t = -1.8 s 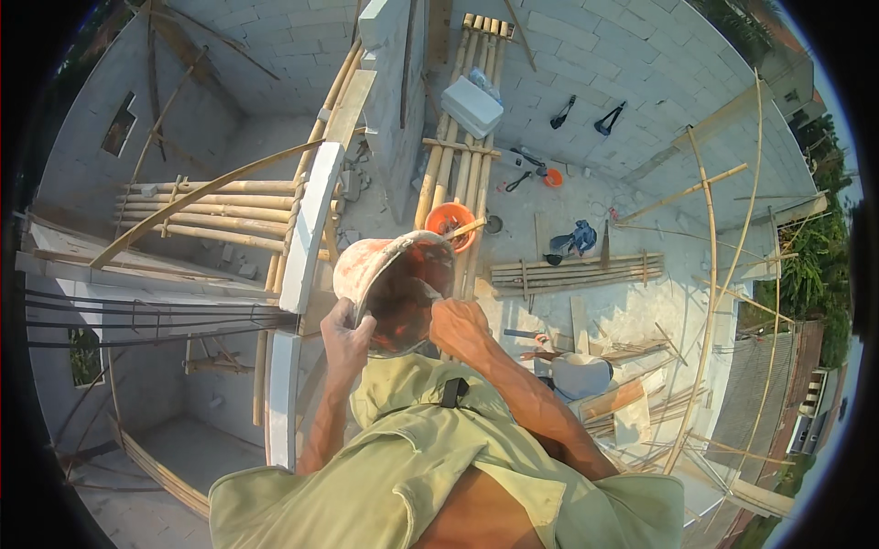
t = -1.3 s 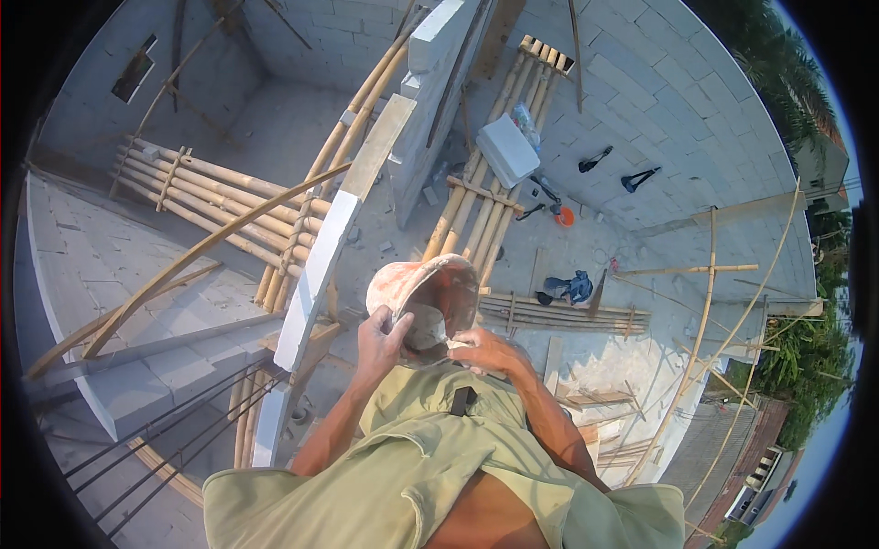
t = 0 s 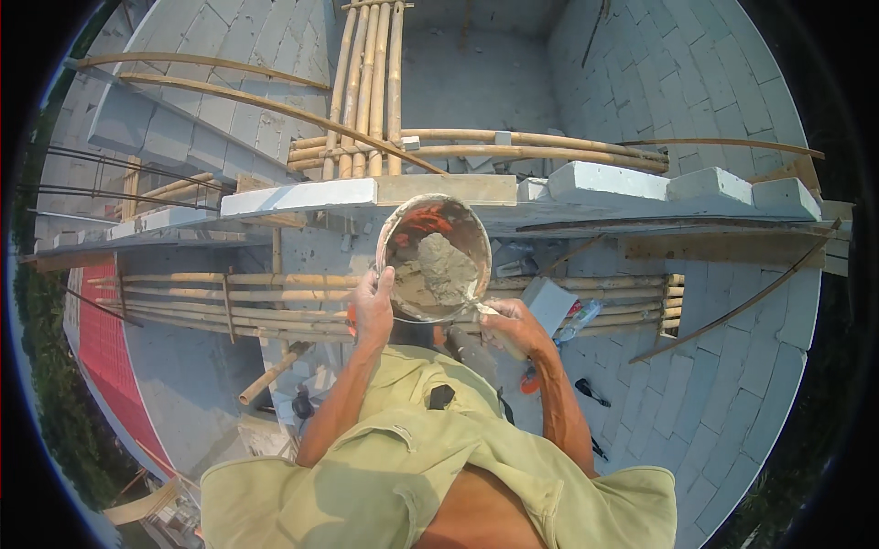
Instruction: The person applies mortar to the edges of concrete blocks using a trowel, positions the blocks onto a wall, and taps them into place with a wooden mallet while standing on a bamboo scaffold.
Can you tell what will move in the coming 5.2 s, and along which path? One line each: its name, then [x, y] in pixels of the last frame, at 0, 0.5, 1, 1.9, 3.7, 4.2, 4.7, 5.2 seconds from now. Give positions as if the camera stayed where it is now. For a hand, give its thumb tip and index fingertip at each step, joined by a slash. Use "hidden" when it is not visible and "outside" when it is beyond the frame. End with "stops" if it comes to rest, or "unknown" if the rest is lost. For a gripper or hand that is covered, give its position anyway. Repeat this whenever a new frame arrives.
mortar-stained bucket: [434, 257] [343, 302] [342, 330] [392, 341] [385, 324] [397, 324] [396, 325] [402, 304]
masonry trowel: [464, 291] [434, 195] [433, 200] [428, 228] [457, 216] [456, 229] [467, 234] [467, 271]
left hand: [389, 268]/[390, 286] [326, 320]/[330, 321] [328, 354]/[331, 355] [379, 370]/[373, 366] [359, 346]/[367, 353] [368, 346]/[374, 352] [370, 346]/[377, 353] [373, 325]/[377, 338]
right hand: [483, 319]/[481, 325] [446, 219]/[454, 206] [450, 211]/[451, 203] [418, 238]/[418, 241] [473, 236]/[475, 227] [447, 236]/[453, 237] [464, 239]/[466, 245] [489, 282]/[489, 276]

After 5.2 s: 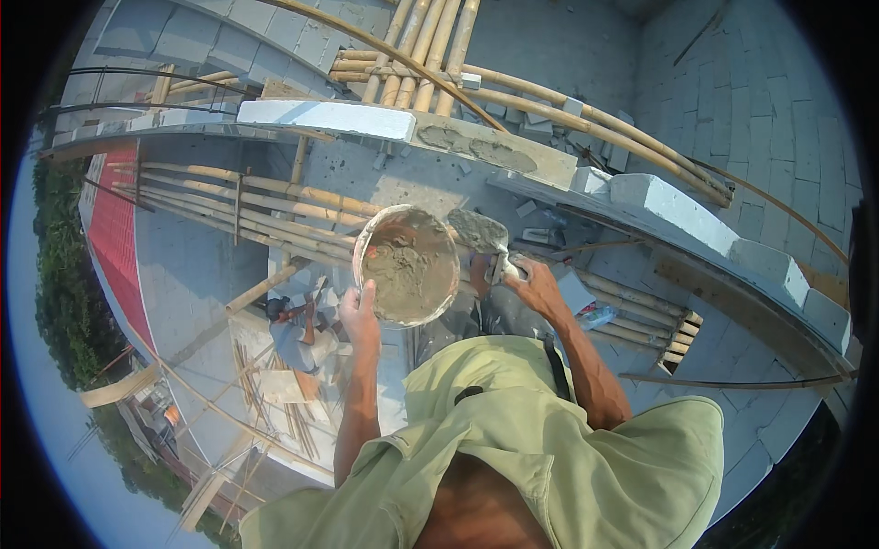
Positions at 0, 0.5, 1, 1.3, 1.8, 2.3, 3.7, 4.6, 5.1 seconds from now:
mortar-stained bucket: [407, 265] [440, 255] [407, 262] [397, 281] [406, 285] [410, 285] [392, 320] [388, 326] [402, 270]
masonry trowel: [492, 247] [446, 278] [520, 212] [567, 191] [535, 212] [550, 220] [428, 175] [476, 215] [416, 254]
left hand: [368, 281]/[369, 296] [419, 274]/[405, 291] [359, 277]/[368, 288] [356, 290]/[363, 304] [364, 296]/[370, 306] [367, 296]/[375, 305] [358, 341]/[367, 344] [360, 348]/[367, 351] [393, 286]/[393, 299]
right hand: [512, 269]/[514, 259] [464, 303]/[473, 292] [529, 254]/[528, 242] [571, 221]/[580, 207] [531, 224]/[537, 225] [547, 223]/[540, 229] [425, 171]/[422, 180] [478, 232]/[483, 235] [428, 272]/[431, 267]

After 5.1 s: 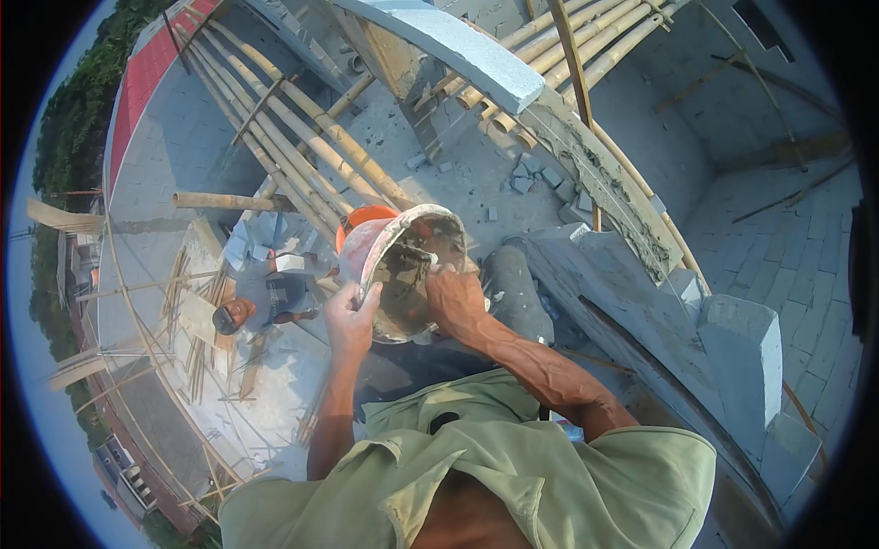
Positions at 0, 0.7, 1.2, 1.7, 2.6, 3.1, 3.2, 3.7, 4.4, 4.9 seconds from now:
mortar-stained bucket: [404, 270] [433, 229] [427, 226] [438, 226] [447, 254] [433, 226] [414, 206] [327, 152] [336, 158] [327, 171]
masonry trowel: [429, 261] [465, 229] [616, 317] [659, 318] [470, 221] [449, 243] [464, 229] [547, 147] [501, 99] [450, 163]
left hand: [378, 285]/[367, 304] [381, 238]/[384, 249] [370, 229]/[374, 234] [383, 219]/[382, 233] [414, 253]/[406, 265] [397, 231]/[393, 245] [368, 210]/[371, 222] [300, 153]/[302, 150] [319, 168]/[326, 165] [304, 249]/[302, 246]
right hand: [431, 293]/[438, 288] [485, 268]/[488, 262] [603, 345]/[604, 342] [663, 341]/[649, 339] [475, 260]/[479, 253] [467, 278]/[469, 278] [474, 281]/[472, 278] [522, 192]/[522, 167] [456, 99]/[469, 99] [400, 217]/[410, 188]

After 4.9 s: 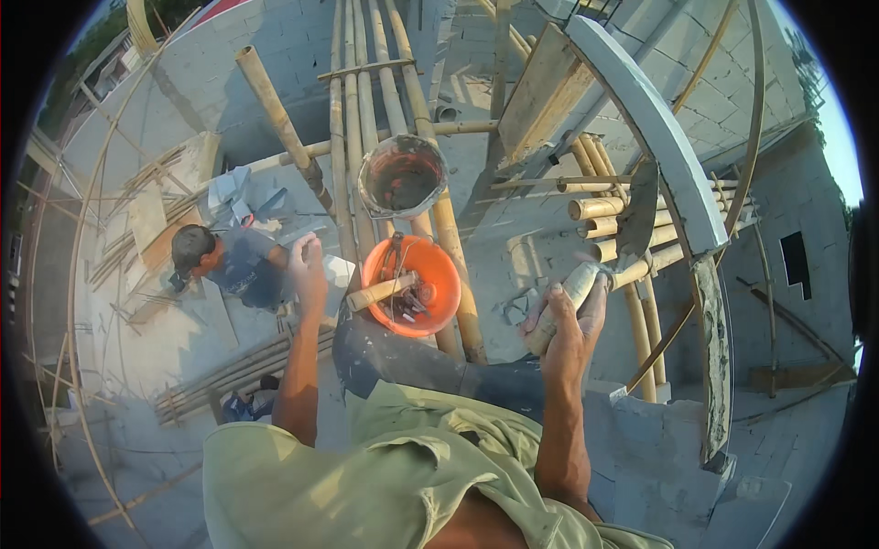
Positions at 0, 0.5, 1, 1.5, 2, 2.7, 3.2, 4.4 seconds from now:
masonry trowel: [611, 258] [445, 248] [400, 202] stops
long white concrete block: [338, 272] [327, 287] [313, 292] [192, 322] [295, 327] [762, 271] [735, 319] [734, 323]
left hand: [316, 239]/[315, 235] [321, 309]/[294, 275] [317, 309]/[308, 272] [94, 313]/[106, 269] [143, 255]/[202, 193] [306, 249]/[308, 233] [304, 245]/[305, 231] [307, 268]/[309, 254]
right hand: [555, 284]/[572, 257] [436, 286]/[433, 276] [446, 238]/[435, 224] [362, 363]/[347, 335] [355, 382]/[345, 318] [759, 360]/[790, 329] [739, 373]/[764, 343] [733, 384]/[760, 351]

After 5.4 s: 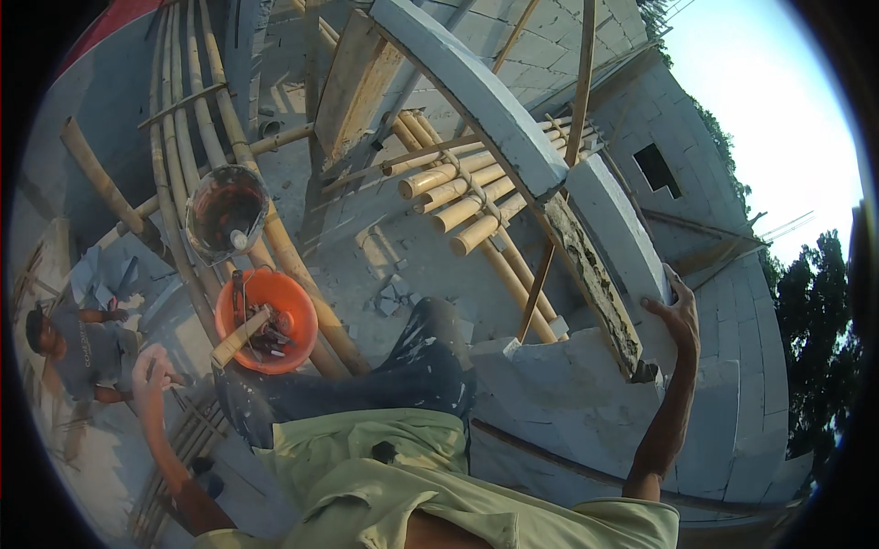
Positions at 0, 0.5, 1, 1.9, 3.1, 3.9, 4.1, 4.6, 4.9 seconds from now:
long white concrete block: [622, 236] [612, 261] [607, 268] [633, 301] [613, 284] [612, 288] [612, 290] [601, 284] [603, 283]
left hand: [158, 357]/[156, 343] [157, 351]/[155, 338] [190, 267]/[190, 249] [605, 268]/[609, 222] [597, 264]/[602, 213] [596, 265]/[604, 214] [596, 270]/[602, 219] stops
right hand: [645, 301]/[660, 262] [633, 310]/[651, 273] [626, 308]/[646, 271] [694, 322]/[677, 300] [702, 315]/[680, 294] [670, 297]/[656, 291] [652, 305]/[643, 298] [663, 307]/[659, 295] [633, 313]/[635, 304]

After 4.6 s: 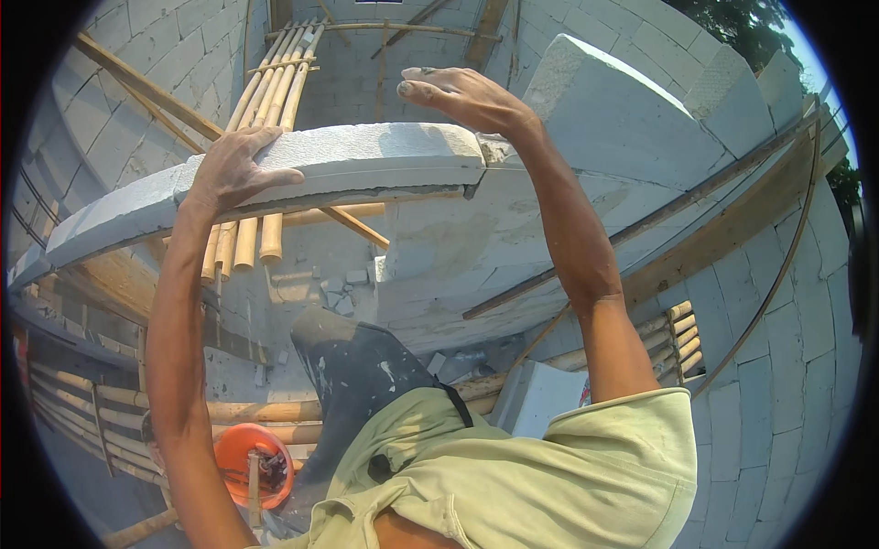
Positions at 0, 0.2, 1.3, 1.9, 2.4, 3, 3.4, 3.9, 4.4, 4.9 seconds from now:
long white concrete block: [346, 162] [348, 159] [334, 155] [290, 170] [290, 164] [314, 169] [346, 164] stops
left hand: [311, 177]/[280, 129] [309, 179]/[282, 126] [301, 202]/[294, 127] [200, 223]/[187, 156] [205, 218]/[187, 156] [218, 218]/[195, 145] [226, 202]/[223, 144] [228, 204]/[223, 144] [223, 204]/[223, 142] [248, 203]/[232, 138]
right hand: [411, 105]/[425, 86] [402, 143]/[420, 118] [472, 193]/[439, 115] [385, 194]/[366, 106] [334, 184]/[322, 124] [317, 127]/[325, 83] [368, 99]/[373, 61] [402, 107]/[407, 78] [407, 115]/[412, 79] [410, 137]/[416, 103]

